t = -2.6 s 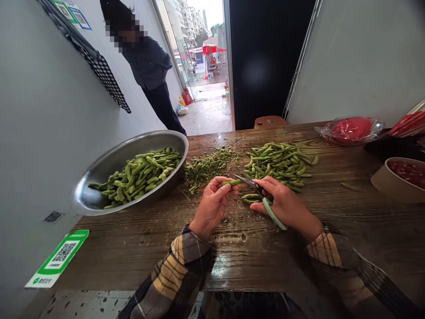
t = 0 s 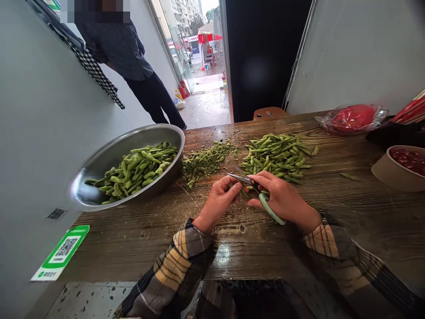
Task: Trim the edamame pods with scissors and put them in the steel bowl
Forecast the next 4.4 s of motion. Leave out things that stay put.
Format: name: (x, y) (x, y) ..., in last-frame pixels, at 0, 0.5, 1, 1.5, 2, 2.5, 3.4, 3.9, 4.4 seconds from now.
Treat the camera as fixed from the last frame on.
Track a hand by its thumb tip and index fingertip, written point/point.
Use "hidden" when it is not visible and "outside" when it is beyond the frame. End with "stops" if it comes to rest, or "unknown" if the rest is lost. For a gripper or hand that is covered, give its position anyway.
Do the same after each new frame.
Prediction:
scissors with pale green handles: (258, 190) (258, 192) (261, 187) (262, 190) (267, 180) (266, 179) (263, 188) (266, 182) (263, 184)
handful of edamame pods: (230, 184) (229, 186) (223, 177) (227, 180) (227, 183) (225, 182) (227, 183) (234, 191) (222, 176)
single edamame pod: hidden hidden (248, 189) (248, 189) (248, 189) (239, 178) (235, 180) hidden hidden
left hand: (245, 184)/(246, 185) (243, 187)/(245, 187) (227, 177)/(224, 175) (233, 180)/(232, 177) (234, 182)/(233, 181) (236, 182)/(235, 186) (237, 182)/(239, 179) (241, 194)/(242, 192) (226, 175)/(225, 176)
right hand: (249, 203)/(246, 179) (250, 201)/(247, 183) (250, 199)/(249, 177) (251, 198)/(249, 181) (256, 186)/(256, 171) (256, 186)/(256, 170) (252, 195)/(251, 181) (254, 186)/(256, 172) (252, 193)/(252, 174)

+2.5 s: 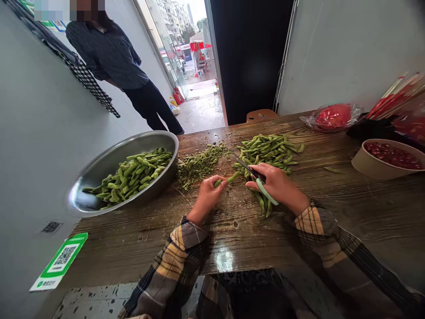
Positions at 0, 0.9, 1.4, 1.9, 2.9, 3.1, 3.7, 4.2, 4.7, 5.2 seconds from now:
scissors with pale green handles: (256, 177) (254, 186) (256, 180) (254, 182) (251, 187) (262, 172) (264, 167) (260, 173) (255, 185) (254, 188)
handful of edamame pods: (219, 183) (220, 183) (228, 191) (215, 176) (215, 185) (216, 185) (221, 183) stops
left hand: (229, 182)/(229, 186) (230, 182)/(231, 178) (235, 193)/(236, 191) (219, 175)/(218, 177) (224, 177)/(221, 178) (219, 177)/(217, 176) (259, 195)/(267, 194) (238, 181)/(237, 182) (237, 183)/(239, 185) (238, 185)/(238, 185)
right hand: (247, 184)/(247, 170) (244, 193)/(243, 180) (246, 185)/(247, 172) (244, 191)/(244, 174) (242, 195)/(240, 181) (250, 178)/(250, 165) (254, 170)/(254, 158) (249, 180)/(248, 166) (246, 197)/(242, 178) (245, 199)/(241, 183)

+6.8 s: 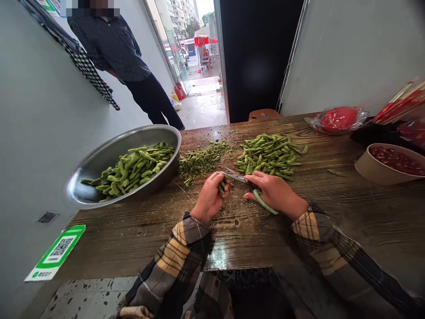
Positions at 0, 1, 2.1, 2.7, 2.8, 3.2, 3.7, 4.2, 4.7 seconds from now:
scissors with pale green handles: (253, 187) (273, 167) (256, 185) (258, 181) (257, 182) (255, 183) (254, 184) (273, 164) (267, 167)
handful of edamame pods: (222, 184) (232, 186) (228, 179) (221, 175) (220, 178) (222, 181) (219, 178) (250, 190) (255, 197)
left hand: (227, 175)/(224, 177) (243, 182)/(241, 182) (243, 181)/(240, 182) (233, 174)/(228, 173) (230, 173)/(225, 172) (231, 174)/(227, 173) (229, 172)/(224, 173) (257, 195)/(257, 193) (255, 204)/(256, 204)
right hand: (245, 197)/(244, 181) (260, 168)/(262, 155) (247, 197)/(244, 177) (248, 190)/(247, 173) (247, 192)/(247, 173) (244, 195)/(244, 175) (245, 193)/(244, 179) (260, 166)/(262, 155) (256, 171)/(257, 160)

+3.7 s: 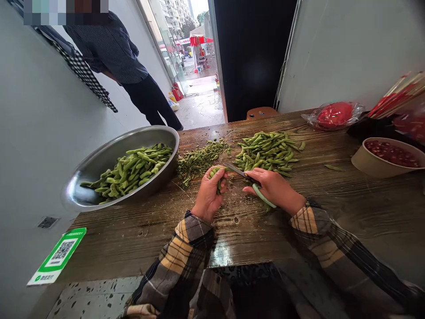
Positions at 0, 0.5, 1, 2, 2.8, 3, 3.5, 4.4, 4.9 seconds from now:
scissors with pale green handles: (252, 182) (270, 162) (265, 165) (260, 175) (260, 176) (259, 178) (257, 182) stops
handful of edamame pods: (217, 177) (248, 188) (254, 195) (224, 175) (227, 177) (229, 177) (228, 177) (224, 180) (224, 175)
left hand: (227, 171)/(223, 171) (256, 192)/(255, 191) (255, 201)/(255, 201) (238, 173)/(235, 177) (238, 174)/(237, 177) (241, 176)/(240, 175) (240, 178)/(238, 180) (233, 172)/(228, 171) (238, 174)/(233, 173)
right hand: (244, 191)/(242, 177) (258, 164)/(259, 153) (254, 168)/(255, 158) (249, 185)/(248, 167) (249, 187)/(248, 169) (248, 188)/(247, 171) (249, 192)/(246, 178) (245, 192)/(244, 174) (244, 190)/(243, 176)

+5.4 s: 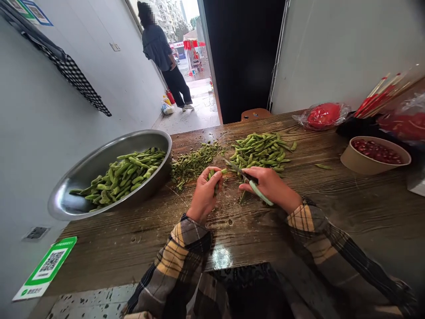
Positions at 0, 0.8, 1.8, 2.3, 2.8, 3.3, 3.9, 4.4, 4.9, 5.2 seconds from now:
scissors with pale green handles: (250, 180) (256, 170) (251, 179) (250, 182) (248, 184) (248, 186) (249, 179) (247, 182) stops
handful of edamame pods: (213, 177) (239, 189) (220, 178) (218, 177) (222, 181) (222, 182) (210, 181) (219, 186) (218, 187) (214, 187)
left hand: (222, 172)/(220, 172) (245, 194)/(244, 194) (233, 179)/(235, 176) (233, 176)/(228, 177) (239, 182)/(235, 180) (237, 181)/(235, 181) (218, 171)/(214, 172) (227, 173)/(224, 178) (226, 175)/(223, 177) (221, 173)/(218, 176)
right hand: (240, 187)/(239, 175) (244, 175)/(244, 164) (242, 187)/(240, 172) (242, 194)/(239, 175) (239, 197)/(237, 178) (241, 195)/(240, 183) (240, 191)/(239, 173) (237, 194)/(237, 175) (239, 193)/(238, 180) (239, 190)/(238, 178)

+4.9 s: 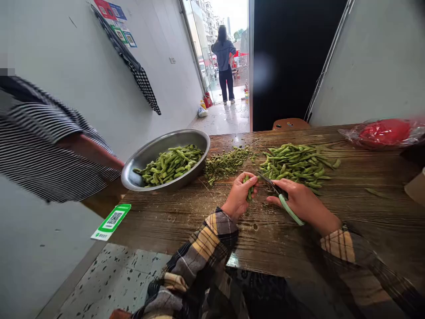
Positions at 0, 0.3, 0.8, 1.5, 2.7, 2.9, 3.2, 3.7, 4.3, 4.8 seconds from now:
scissors with pale green handles: (279, 192) (278, 191) (283, 185) (284, 188) (333, 165) (344, 164) (339, 166) (311, 179) (297, 170) (291, 176)
pile of edamame pods: (296, 166) (296, 166) (296, 166) (296, 166) (296, 166) (303, 164) (303, 165) (298, 170) (290, 172) (290, 172)
right hand: (269, 198)/(269, 185) (269, 195)/(268, 184) (273, 189)/(274, 179) (273, 190)/(274, 180) (319, 165)/(316, 155) (328, 163)/(326, 154) (324, 165)/(322, 156) (298, 177)/(298, 165) (284, 173)/(287, 158) (280, 181)/(281, 165)

